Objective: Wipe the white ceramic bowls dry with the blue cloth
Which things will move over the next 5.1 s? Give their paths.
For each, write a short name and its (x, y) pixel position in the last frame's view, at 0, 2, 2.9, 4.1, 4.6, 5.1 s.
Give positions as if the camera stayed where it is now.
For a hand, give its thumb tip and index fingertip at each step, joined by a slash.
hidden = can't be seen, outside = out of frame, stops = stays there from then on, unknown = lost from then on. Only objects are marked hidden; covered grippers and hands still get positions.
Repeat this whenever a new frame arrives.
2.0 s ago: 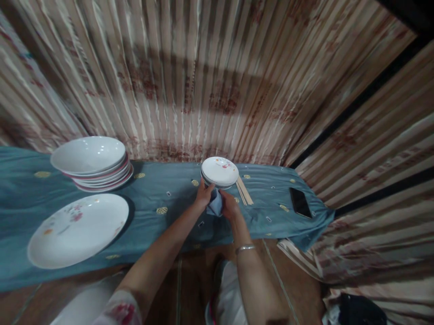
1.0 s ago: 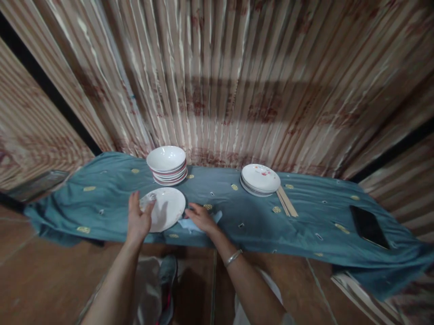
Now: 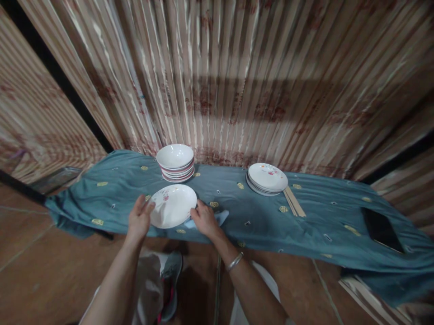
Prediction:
light blue cloth: (212, 218) (240, 204) (244, 205) (229, 222) (252, 212) (250, 194)
shallow white floral bowl: (172, 206) (236, 211) (235, 210) (238, 210) (236, 210) hidden
left hand: (154, 201)/(144, 192) (220, 211)/(220, 207) (220, 214)/(219, 202) (222, 216)/(225, 206) (220, 215)/(220, 201) unknown
right hand: (193, 209)/(191, 209) (246, 201)/(243, 193) (247, 207)/(242, 204) (231, 225)/(224, 226) (252, 218)/(248, 220) (246, 200)/(245, 196)

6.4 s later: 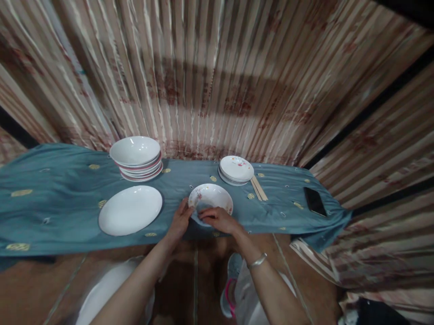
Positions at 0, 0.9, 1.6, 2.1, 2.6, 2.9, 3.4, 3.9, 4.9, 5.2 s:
light blue cloth: (201, 216) (225, 191) (204, 187) (197, 203) (210, 212) (222, 205) (224, 192) (210, 185) (196, 210) (208, 219)
right hand: (204, 220)/(196, 221) (222, 198)/(218, 195) (198, 201)/(195, 191) (198, 214)/(190, 213) (216, 223)/(206, 225) (224, 214)/(219, 218) (221, 201)/(219, 201) (204, 198)/(203, 185) (198, 222)/(189, 221) (209, 226)/(208, 231)

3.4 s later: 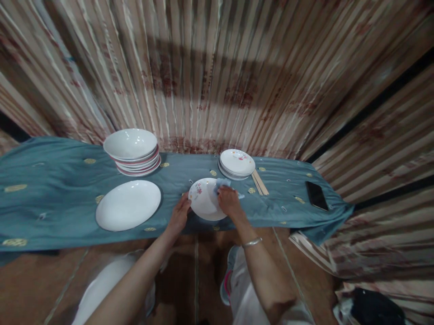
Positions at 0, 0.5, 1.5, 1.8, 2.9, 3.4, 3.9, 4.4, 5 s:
light blue cloth: (223, 187) (210, 180) (195, 205) (207, 213) (226, 187) (223, 178) (208, 175) (193, 186) (201, 208)
right hand: (220, 195)/(218, 195) (203, 192)/(202, 179) (197, 217)/(188, 216) (208, 221)/(207, 226) (228, 195)/(223, 195) (220, 191)/(216, 181) (205, 190)/(201, 180) (193, 203)/(185, 193) (204, 215)/(200, 219)

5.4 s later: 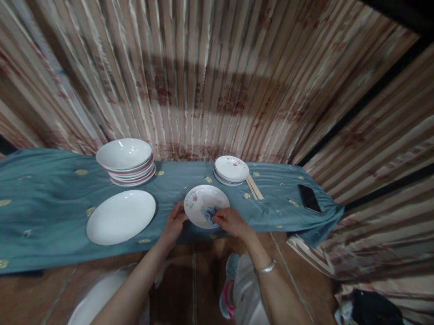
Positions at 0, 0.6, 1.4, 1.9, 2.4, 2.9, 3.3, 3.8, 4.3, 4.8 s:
light blue cloth: (211, 214) (216, 195) (195, 193) (190, 205) (188, 197) (189, 188) (206, 183) (224, 191) (220, 209) (201, 216)
right hand: (214, 217)/(215, 225) (213, 206)/(210, 202) (190, 209)/(187, 202) (192, 219)/(183, 216) (187, 215)/(178, 208) (190, 202)/(183, 196) (205, 195)/(200, 187) (222, 202)/(218, 196) (219, 218)/(217, 220) (200, 222)/(195, 224)

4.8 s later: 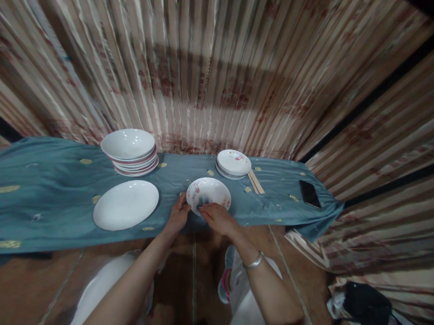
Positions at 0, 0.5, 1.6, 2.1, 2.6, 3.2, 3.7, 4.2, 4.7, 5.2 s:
light blue cloth: (203, 207) (199, 189) (209, 209) (192, 203) (190, 187) (210, 178) (225, 193) (222, 199) (217, 187) (198, 187)
left hand: (191, 205)/(192, 194) (191, 206)/(193, 194) (191, 199)/(191, 193) (185, 195)/(188, 192) (182, 194)/(180, 190) (184, 195)/(182, 190) (187, 195)/(189, 191) (190, 198)/(191, 191) stops
right hand: (201, 212)/(196, 215) (200, 202)/(193, 196) (212, 219)/(204, 216) (196, 219)/(184, 213) (185, 203)/(181, 199) (208, 185)/(206, 177) (227, 195)/(224, 191) (225, 200)/(221, 198) (215, 194)/(212, 189) (194, 198)/(188, 190)

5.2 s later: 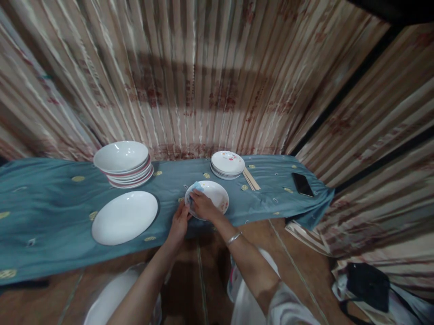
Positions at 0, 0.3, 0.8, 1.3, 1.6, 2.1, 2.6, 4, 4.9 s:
light blue cloth: (195, 191) (193, 209) (229, 205) (236, 193) (236, 186) (212, 180) (198, 176) (193, 194) (205, 180)
shallow white floral bowl: (207, 200) (206, 199) (207, 200) (207, 200) (207, 192) (202, 188) (199, 187) (192, 189) (202, 187)
left hand: (189, 203)/(189, 198) (188, 203)/(188, 199) (203, 216)/(201, 203) (212, 221)/(214, 220) (207, 204)/(206, 203) (192, 190)/(193, 190) (188, 189)/(192, 189) (176, 189)/(182, 183) (191, 190)/(191, 190)
right hand: (193, 202)/(187, 195) (194, 215)/(184, 211) (227, 208)/(221, 202) (238, 190)/(237, 187) (242, 182)/(241, 181) (209, 186)/(205, 176) (198, 181)/(197, 168) (189, 206)/(190, 189) (194, 192)/(195, 175)

